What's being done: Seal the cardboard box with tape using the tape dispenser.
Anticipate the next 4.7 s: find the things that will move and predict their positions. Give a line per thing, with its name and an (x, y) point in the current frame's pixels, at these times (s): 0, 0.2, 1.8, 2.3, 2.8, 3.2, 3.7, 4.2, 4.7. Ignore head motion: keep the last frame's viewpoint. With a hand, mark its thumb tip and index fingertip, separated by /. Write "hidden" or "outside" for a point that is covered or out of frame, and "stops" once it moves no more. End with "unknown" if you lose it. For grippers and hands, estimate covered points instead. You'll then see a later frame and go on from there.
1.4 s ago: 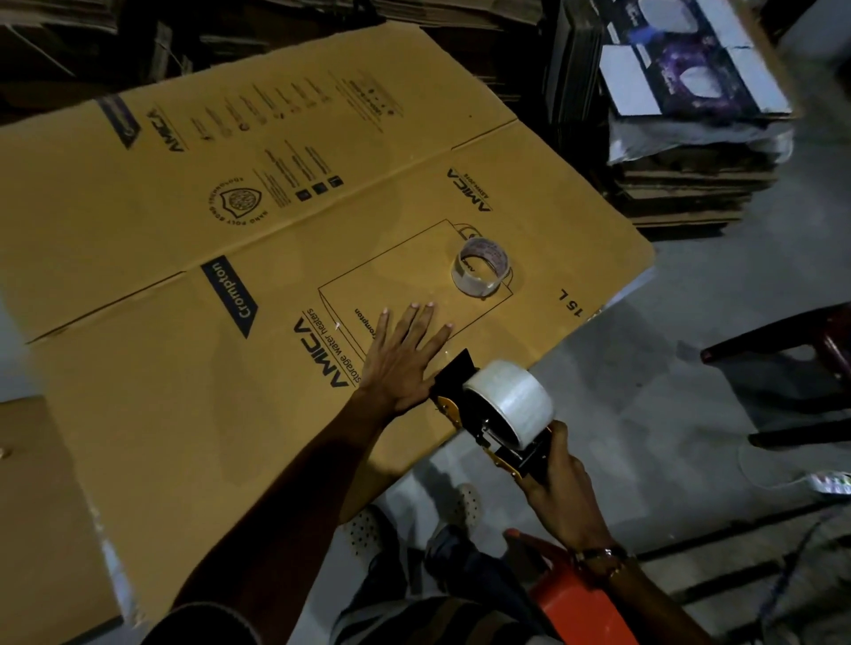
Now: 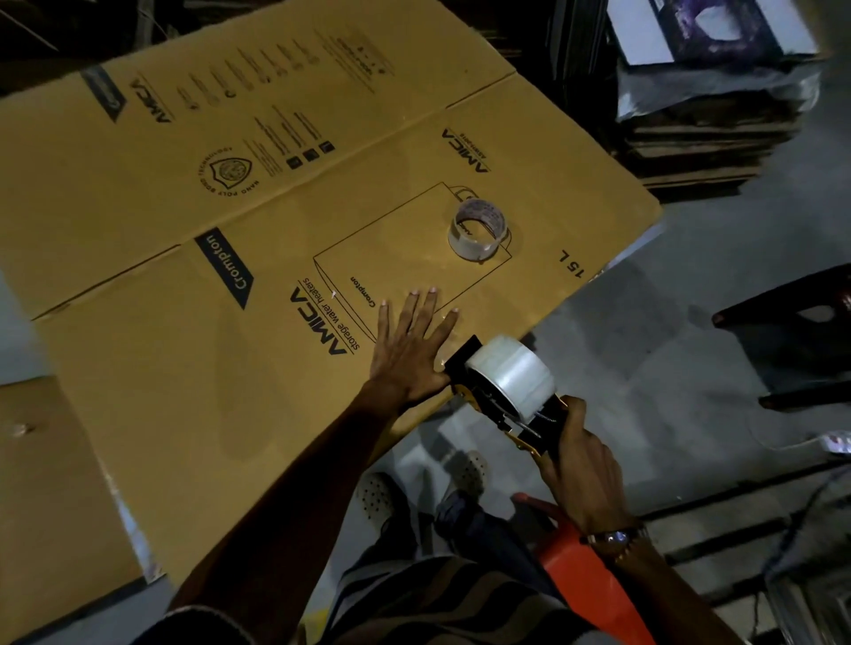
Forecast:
yellow and black tape dispenser with clear tape roll: (505, 391) (504, 390) (534, 383) (557, 412) (584, 446) (543, 389) (449, 314) (401, 234) (367, 164)
left hand: (467, 370)/(451, 305) (467, 370)/(452, 304) (474, 366)/(454, 305) (476, 366)/(453, 303) (491, 367)/(494, 362) (500, 318)/(483, 342) (412, 271)/(409, 297) (363, 211)/(360, 241) (335, 157)/(337, 187)
right hand: (532, 450)/(556, 409) (533, 449)/(556, 412) (550, 431)/(578, 405) unknown

